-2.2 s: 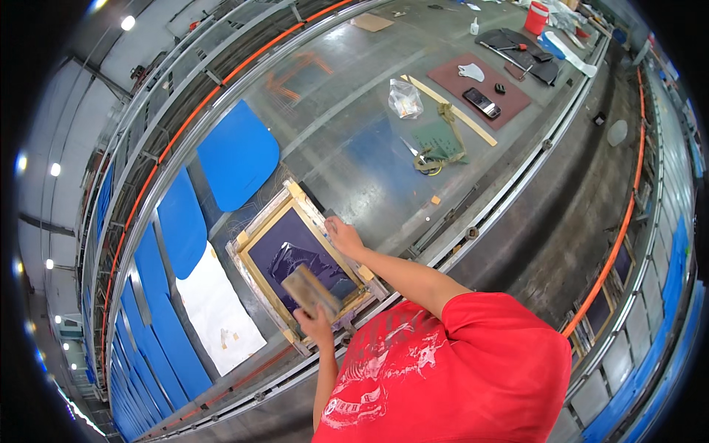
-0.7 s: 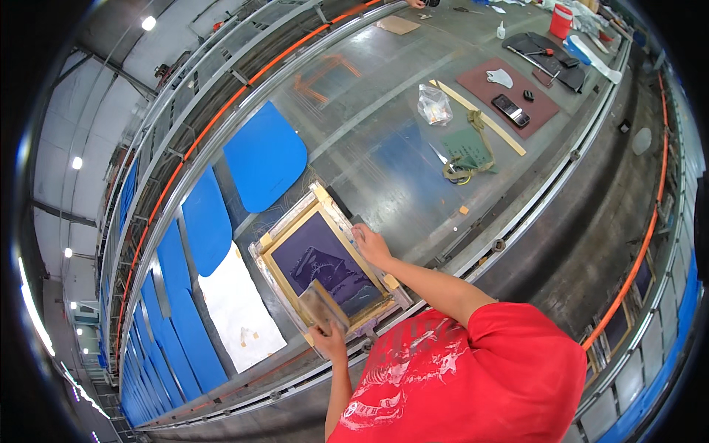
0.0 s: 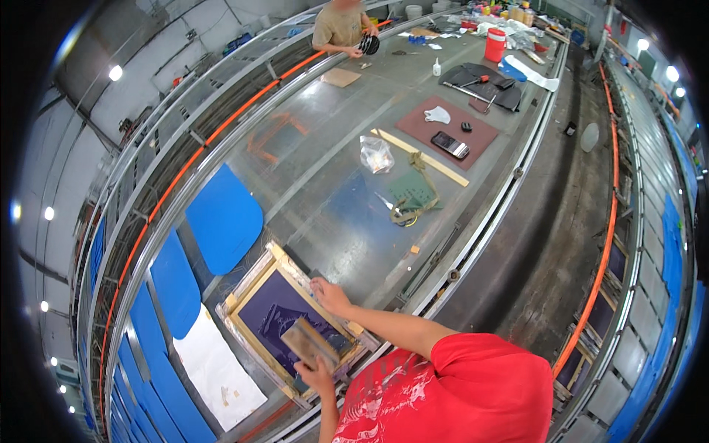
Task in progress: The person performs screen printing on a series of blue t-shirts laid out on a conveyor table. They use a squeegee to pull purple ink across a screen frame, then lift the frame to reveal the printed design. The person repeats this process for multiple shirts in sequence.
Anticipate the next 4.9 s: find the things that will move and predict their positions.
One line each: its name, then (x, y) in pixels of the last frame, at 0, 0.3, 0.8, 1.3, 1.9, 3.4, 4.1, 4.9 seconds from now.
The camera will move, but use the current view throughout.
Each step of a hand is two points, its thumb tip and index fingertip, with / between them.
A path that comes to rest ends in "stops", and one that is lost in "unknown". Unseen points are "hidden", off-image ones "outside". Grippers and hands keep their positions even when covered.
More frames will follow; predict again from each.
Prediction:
wooden squeegee: (310, 344) (285, 367) (319, 333) (285, 369) (309, 346) (306, 345) (277, 294) (293, 312)
left hand: (319, 357)/(309, 360) (295, 376)/(286, 381) (326, 346)/(317, 352) (296, 378)/(287, 383) (318, 356)/(308, 361) (302, 362)/(296, 353) (272, 314)/(271, 301) (284, 329)/(282, 318)
right hand: (313, 284)/(314, 278) (314, 283)/(315, 279) (314, 284)/(315, 279) (315, 283)/(316, 279) (319, 281)/(320, 276) (322, 280)/(322, 275) (289, 294)/(283, 283) (311, 305)/(299, 299)

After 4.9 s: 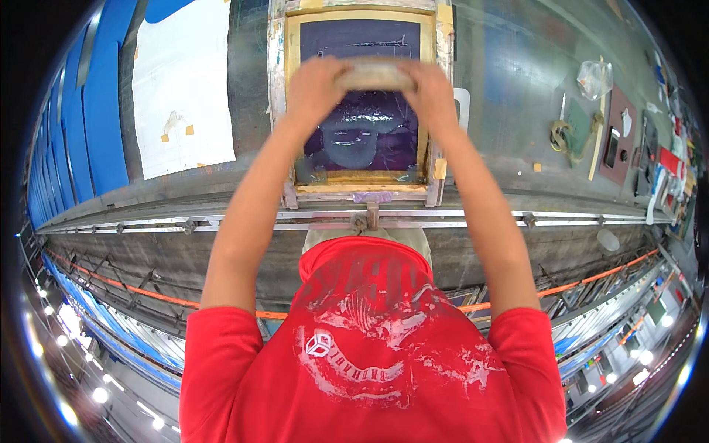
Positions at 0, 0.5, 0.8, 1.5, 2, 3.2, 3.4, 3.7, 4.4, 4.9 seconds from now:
wooden squeegee: (374, 75) (371, 47) (365, 137) (369, 137) (360, 50) (202, 167) (191, 171) (185, 186) (192, 182) (197, 209)
screen printing frame with purple mesh: (360, 100) (360, 100) (360, 100) (360, 100) (360, 91) (214, 100) (204, 102) (199, 125) (198, 128) (205, 127)
left hand: (339, 83)/(350, 69) (335, 65)/(344, 49) (335, 143)/(348, 129) (336, 140)/(348, 127) (327, 65)/(334, 47) (181, 182)/(187, 168) (173, 184)/(178, 171) (172, 195)/(175, 181) (177, 193)/(180, 175) (184, 215)/(188, 202)
right hand: (407, 91)/(402, 71) (408, 66)/(403, 47) (404, 154)/(395, 130) (404, 148)/(397, 128) (453, 84)/(453, 77) (267, 75)/(270, 69) (248, 79)/(253, 74) (242, 93)/(242, 90) (247, 103)/(249, 99) (251, 103)/(255, 99)

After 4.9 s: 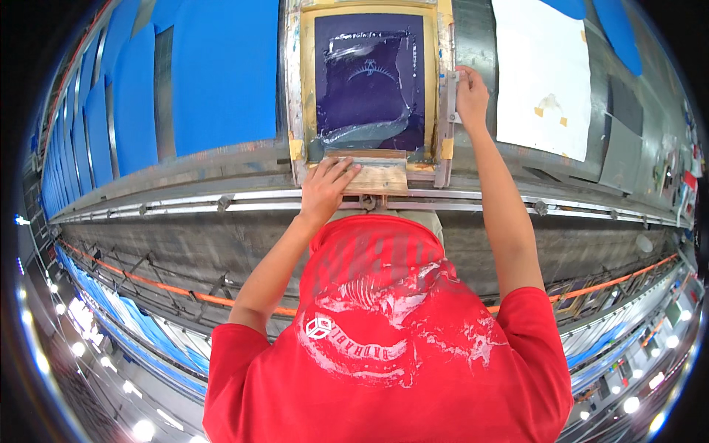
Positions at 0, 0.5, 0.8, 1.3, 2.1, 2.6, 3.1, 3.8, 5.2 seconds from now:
wooden squeegee: (368, 175) (375, 37) (374, 116) (376, 90) (374, 110) (378, 103) (378, 125) (242, 139) (238, 98)
screen printing frame with purple mesh: (370, 85) (370, 84) (370, 84) (370, 84) (370, 84) (370, 84) (372, 81) (245, 94) (239, 102)
left hand: (337, 182)/(358, 163) (346, 50)/(358, 37) (345, 117)/(361, 106) (346, 91)/(360, 81) (347, 107)/(359, 97) (349, 103)/(362, 95) (351, 137)/(363, 116) (226, 158)/(228, 138) (220, 105)/(227, 94)
right hand: (462, 72)/(456, 70) (397, 51)/(400, 35) (409, 120)/(399, 101) (404, 97)/(398, 80) (402, 112)/(400, 96) (403, 108)/(401, 91) (460, 71)/(464, 68) (314, 71)/(316, 66) (261, 100)/(257, 83)

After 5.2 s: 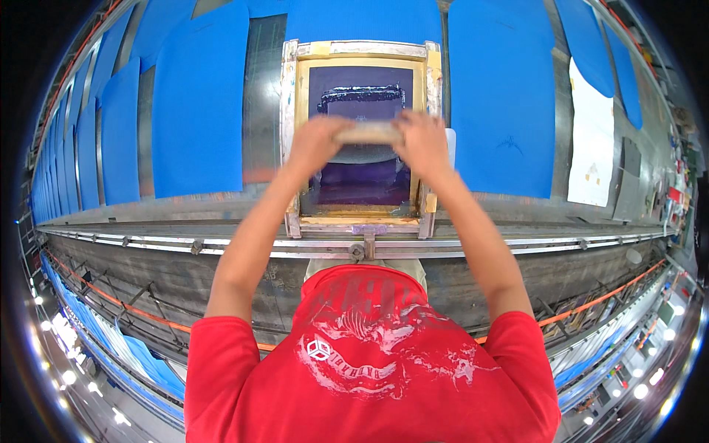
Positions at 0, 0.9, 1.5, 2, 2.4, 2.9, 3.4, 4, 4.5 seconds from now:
wooden squeegee: (367, 134) (368, 138) (361, 176) (227, 182) (209, 200) (205, 115) (211, 156) (210, 128) (211, 177)
screen printing frame with purple mesh: (361, 136) (361, 136) (358, 134) (222, 141) (212, 147) (205, 151) stops
left hand: (339, 136)/(351, 125) (340, 138)/(352, 128) (335, 185)/(348, 166) (213, 199)/(215, 179) (196, 214)/(199, 199) (190, 129)/(198, 117) (194, 161)/(200, 148) (193, 136)/(198, 125) (198, 183)/(204, 172)
right hand: (395, 143)/(394, 124) (395, 147)/(394, 129) (450, 115)/(450, 112) (288, 119)/(291, 116) (266, 124)/(271, 121) (215, 122)/(224, 104) (233, 157)/(226, 141) (232, 130)/(228, 116) (223, 181)/(230, 159)

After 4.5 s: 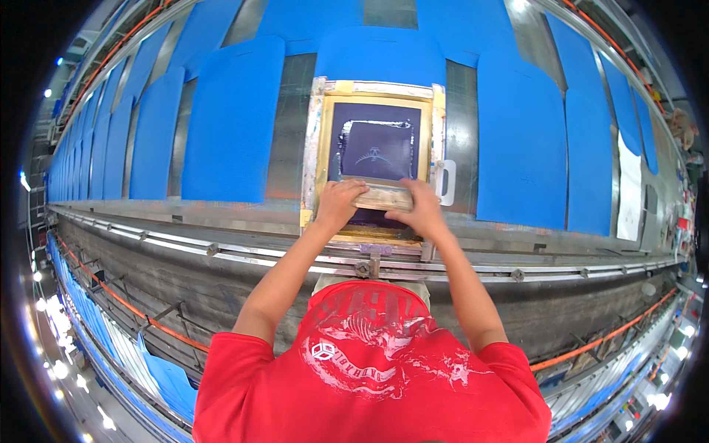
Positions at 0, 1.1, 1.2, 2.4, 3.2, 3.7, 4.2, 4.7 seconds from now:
wooden squeegee: (377, 195) (232, 198) (231, 204) (238, 134) (237, 186) (235, 191) (171, 190) (160, 207)
screen printing frame with purple mesh: (374, 165) (237, 161) (237, 162) (229, 162) (229, 162) (237, 163) (172, 162) (165, 169)
left hand: (352, 198)/(366, 188) (218, 211)/(223, 195) (217, 215)/(222, 200) (223, 141)/(230, 133) (222, 189)/(230, 181) (220, 200)/(226, 183) (166, 199)/(164, 187) (153, 213)/(155, 202)
right hand: (396, 201)/(407, 181) (284, 147)/(293, 146) (284, 148)/(293, 147) (255, 140)/(253, 131) (253, 190)/(253, 177) (292, 142)/(301, 139) (201, 145)/(207, 143) (190, 155)/(195, 154)

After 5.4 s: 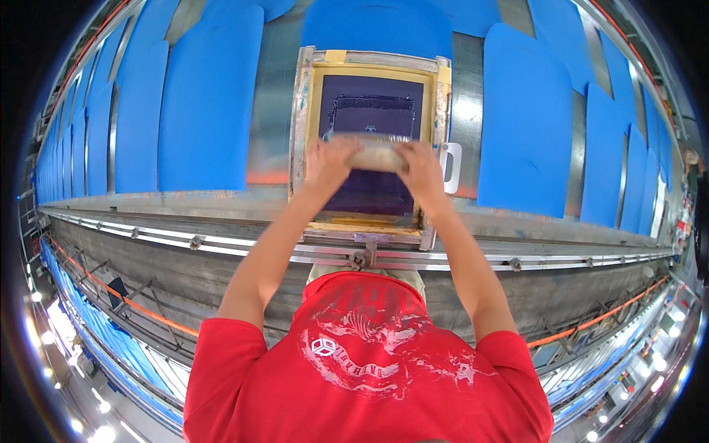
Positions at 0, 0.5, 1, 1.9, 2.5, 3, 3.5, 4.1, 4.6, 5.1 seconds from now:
wooden squeegee: (373, 155) (376, 127) (381, 104) (348, 180) (210, 182) (210, 176) (213, 167) (213, 161) (217, 138) (215, 178)
screen printing frame with purple mesh: (369, 145) (369, 145) (369, 145) (343, 133) (214, 144) (211, 148) (211, 148) (211, 148) (211, 148) (220, 145)
left hand: (344, 156)/(359, 146) (346, 133)/(359, 122) (354, 110)/(363, 101) (321, 197)/(330, 174) (197, 191)/(199, 178) (193, 181)/(200, 171) (199, 168)/(205, 160) (196, 161)/(201, 153) (199, 144)/(205, 136) (200, 185)/(202, 172)
right hand: (398, 166)/(397, 148) (402, 143)/(401, 125) (403, 120)/(404, 105) (440, 121)/(439, 119) (271, 127)/(277, 125) (250, 133)/(262, 119) (232, 167)/(225, 154) (233, 160)/(228, 148) (233, 143)/(232, 132) (277, 125)/(289, 119)

